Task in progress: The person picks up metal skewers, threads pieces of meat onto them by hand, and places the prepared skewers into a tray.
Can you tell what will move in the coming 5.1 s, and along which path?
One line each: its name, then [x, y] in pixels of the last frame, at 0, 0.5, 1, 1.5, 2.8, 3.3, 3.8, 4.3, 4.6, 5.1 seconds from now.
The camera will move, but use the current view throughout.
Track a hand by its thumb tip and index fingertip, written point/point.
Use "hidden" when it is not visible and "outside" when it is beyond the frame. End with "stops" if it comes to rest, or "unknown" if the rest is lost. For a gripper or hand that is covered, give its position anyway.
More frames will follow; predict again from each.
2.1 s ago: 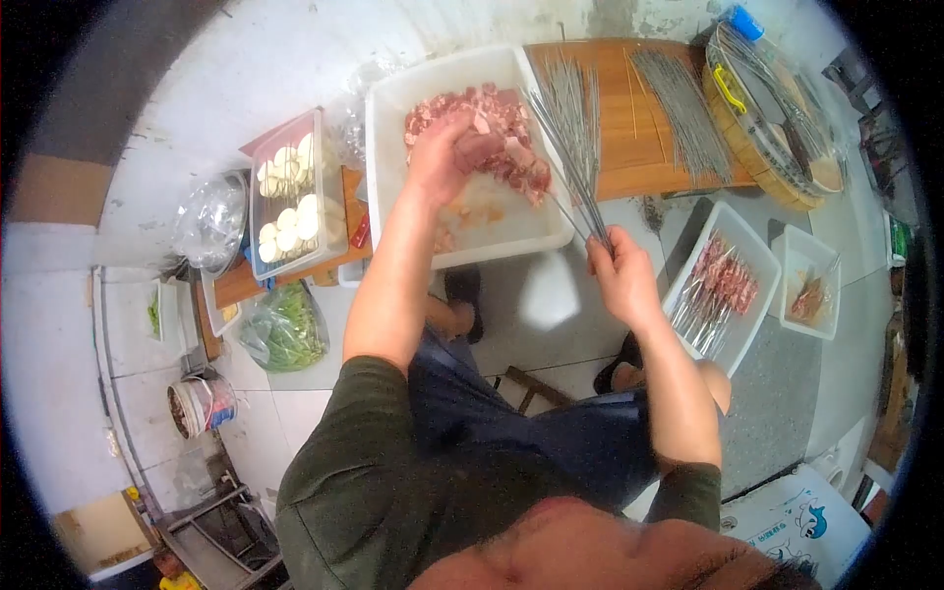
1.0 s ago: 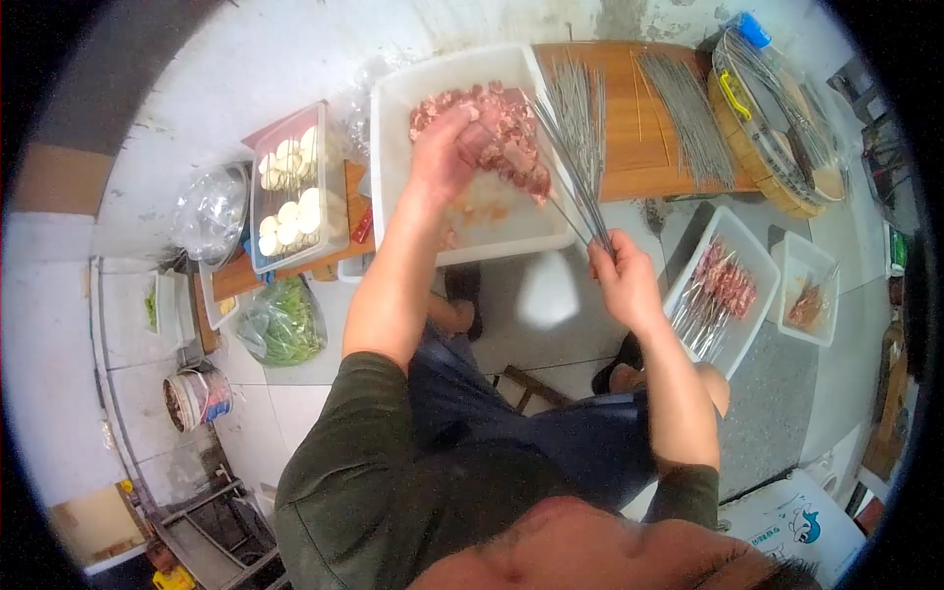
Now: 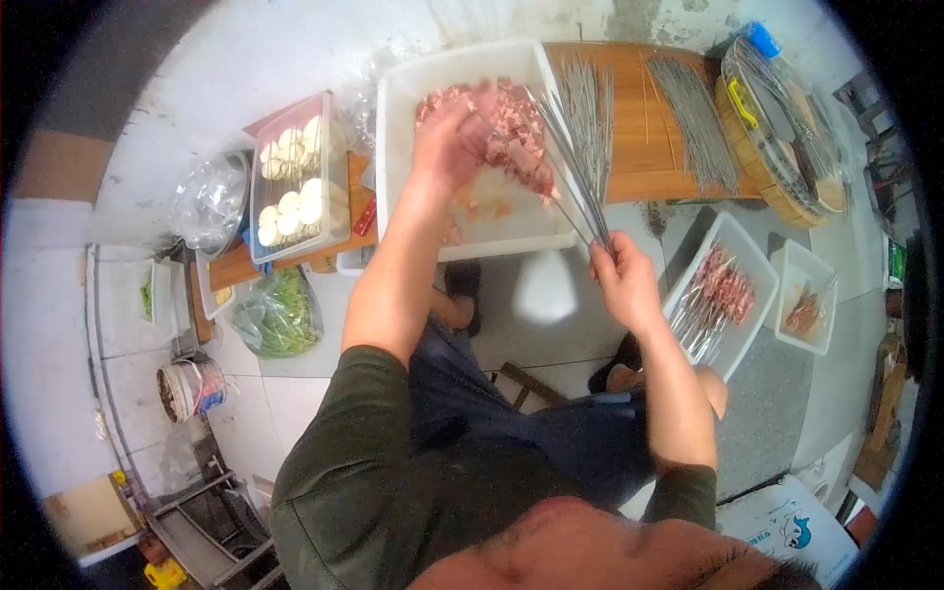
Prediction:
bundle of metal skewers: [581, 181] [582, 180] [579, 176] [579, 174] [582, 173] [584, 171] [583, 169] [788, 218] [764, 319] [761, 325]
metal skewer with meat: [531, 174] [531, 171] [527, 166] [529, 167] [537, 163] [538, 163] [537, 163] [758, 160] [742, 305] [740, 312]
chunk of raw meat: [475, 133] [484, 129] [484, 134] [490, 135] [514, 140] [515, 138] [515, 137] hidden hidden hidden
left hand: [463, 100]/[475, 94] [473, 102]/[490, 105] [470, 101]/[496, 103] [479, 100]/[497, 122] [521, 132]/[526, 127] [523, 132]/[527, 125] [520, 134]/[522, 127] [492, 115]/[509, 114] [480, 117]/[489, 117] [498, 118]/[508, 121]
right hand: [595, 248]/[599, 257] [593, 249]/[597, 259] [589, 243]/[590, 252] [584, 238]/[586, 250] [575, 222]/[579, 237] [574, 221]/[577, 236] [571, 224]/[569, 231] [768, 251]/[761, 257] [748, 329]/[743, 339] [744, 343]/[742, 347]

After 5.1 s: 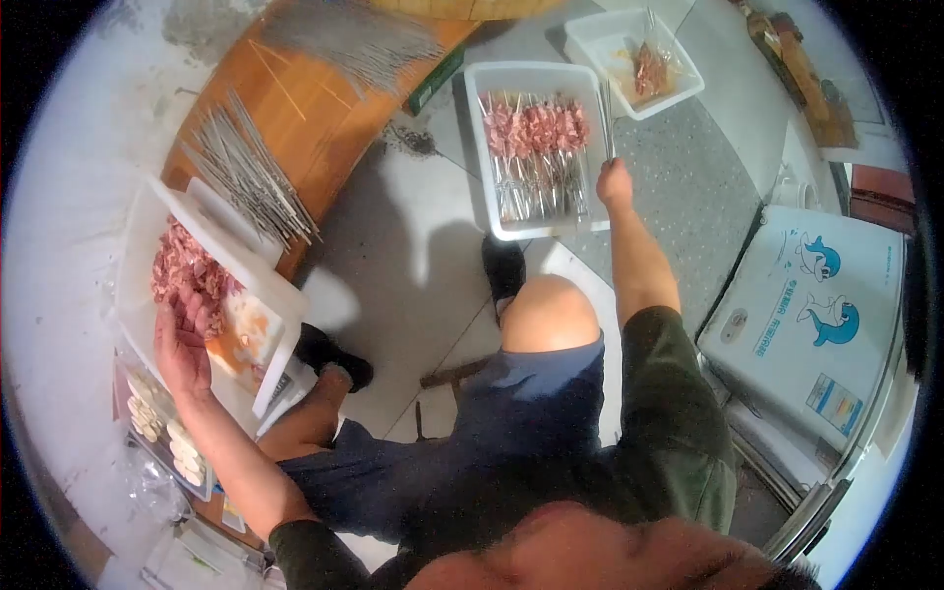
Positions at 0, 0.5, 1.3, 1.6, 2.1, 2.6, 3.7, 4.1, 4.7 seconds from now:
bundle of metal skewers: [608, 130] [531, 140] [519, 130] [518, 130] [605, 113] [617, 118] [583, 233] [232, 289] [256, 230]
left hand: [164, 306]/[175, 289] [174, 301]/[187, 285] [182, 304]/[192, 286] [177, 306]/[188, 288] [178, 307]/[187, 289] [184, 297]/[194, 281] [125, 373]/[130, 358] [208, 304]/[213, 305] [235, 287]/[233, 292]
right hand: [605, 163]/[608, 167] [531, 166]/[540, 162] [529, 160]/[537, 152] [532, 157]/[537, 146] [577, 143]/[585, 148] [601, 145]/[611, 147] [565, 272]/[534, 286] [253, 310]/[270, 337] [277, 284]/[296, 305]

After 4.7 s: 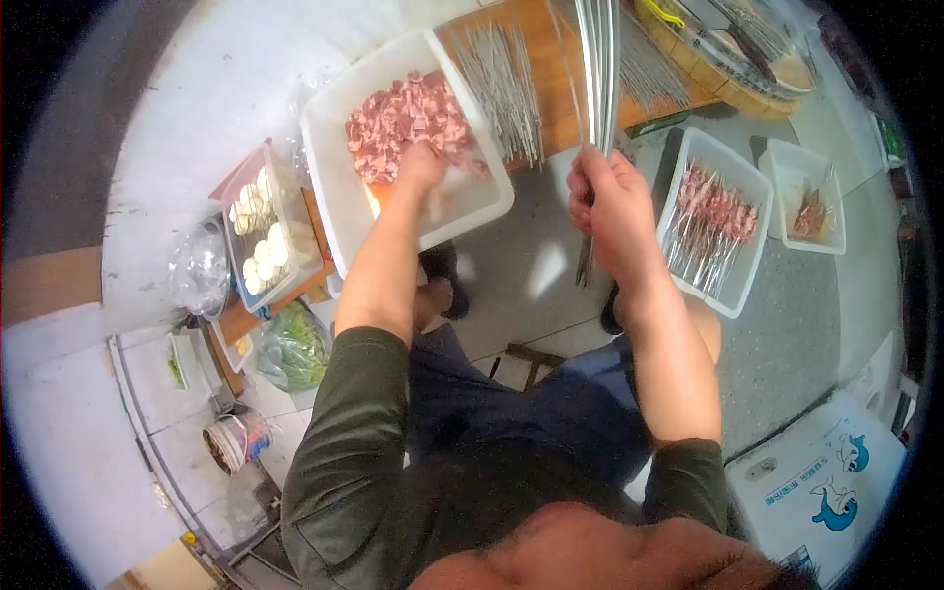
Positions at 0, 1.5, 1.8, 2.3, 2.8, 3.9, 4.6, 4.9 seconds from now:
bundle of metal skewers: [599, 111] [450, 149] [452, 150] [450, 151] [446, 151] stops
metal skewer with meat: [566, 77] [421, 156] stops
left hand: [444, 156]/[436, 159] [347, 130]/[356, 123] [346, 125]/[359, 118] [345, 126]/[361, 112] [342, 129]/[357, 113] [346, 127]/[357, 118] [352, 127]/[360, 115] [346, 126]/[353, 119]
right hand: [584, 148]/[583, 170] [490, 208]/[505, 225] [492, 208]/[509, 223] [492, 206]/[505, 214] stops

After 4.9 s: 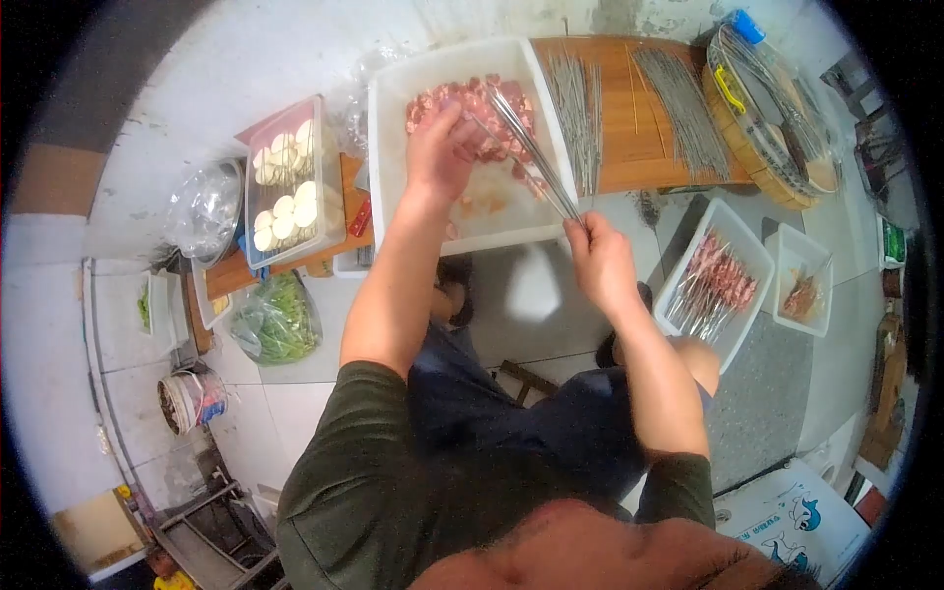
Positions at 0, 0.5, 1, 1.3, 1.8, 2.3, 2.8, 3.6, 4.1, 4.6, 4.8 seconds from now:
left hand: [453, 103]/[458, 99] [451, 102]/[461, 97] [453, 104]/[465, 100] [452, 106]/[464, 101] [452, 108]/[460, 102] [447, 105]/[464, 98] [453, 105]/[472, 104] [462, 105]/[486, 109] [465, 104]/[489, 112] [461, 99]/[486, 104] [458, 99]/[481, 107]

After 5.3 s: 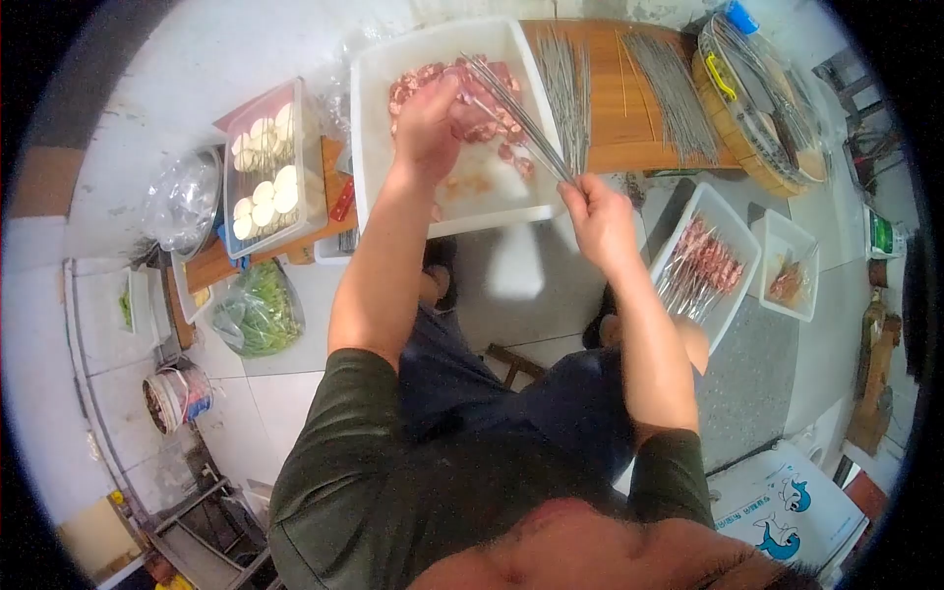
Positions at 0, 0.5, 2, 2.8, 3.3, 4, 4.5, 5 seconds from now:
bundle of metal skewers: [528, 127] [525, 125] [602, 109] [638, 112] [601, 127] [559, 137] [556, 136] [551, 134]
metal skewer with meat: [510, 136] [510, 136] [575, 130] [609, 121] [576, 142] [533, 150] stops
dark red chunk of meat: [462, 96] [465, 92] [558, 101] [598, 89] [563, 118] [523, 140] stops
pink chunk of raw meat: hidden hidden hidden hidden [478, 122] [465, 115] [462, 105] [468, 107]
left hand: [451, 79]/[476, 77] [457, 86]/[478, 82] [511, 118]/[507, 131] [507, 155]/[508, 147] [476, 94]/[486, 95] [455, 91]/[474, 89] [463, 89]/[475, 89] [466, 86]/[480, 95]
right hand: [563, 188]/[574, 194] [554, 190]/[562, 197] [599, 170]/[601, 194] [636, 174]/[629, 188] [612, 190]/[608, 199] [580, 203]/[585, 218] [585, 205]/[593, 225] [581, 203]/[589, 214]

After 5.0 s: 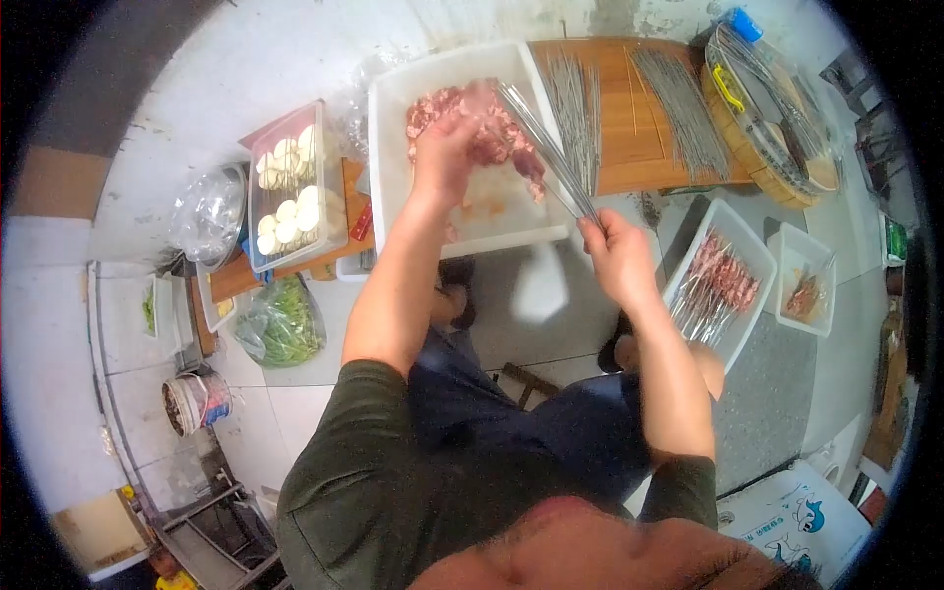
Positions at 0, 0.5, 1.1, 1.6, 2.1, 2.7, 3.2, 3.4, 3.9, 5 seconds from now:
pink chunk of raw meat: [475, 133] [470, 136] [468, 125] [454, 112] [447, 114] [473, 143] [459, 139] [459, 138] [459, 139] [472, 143]
left hand: [472, 113]/[486, 121] [458, 112]/[468, 111] [469, 113]/[473, 112] [473, 118]/[461, 105] [471, 122]/[472, 122] [466, 116]/[478, 117] [441, 105]/[457, 102] [443, 107]/[458, 102] [437, 102]/[456, 97] [453, 106]/[468, 108]

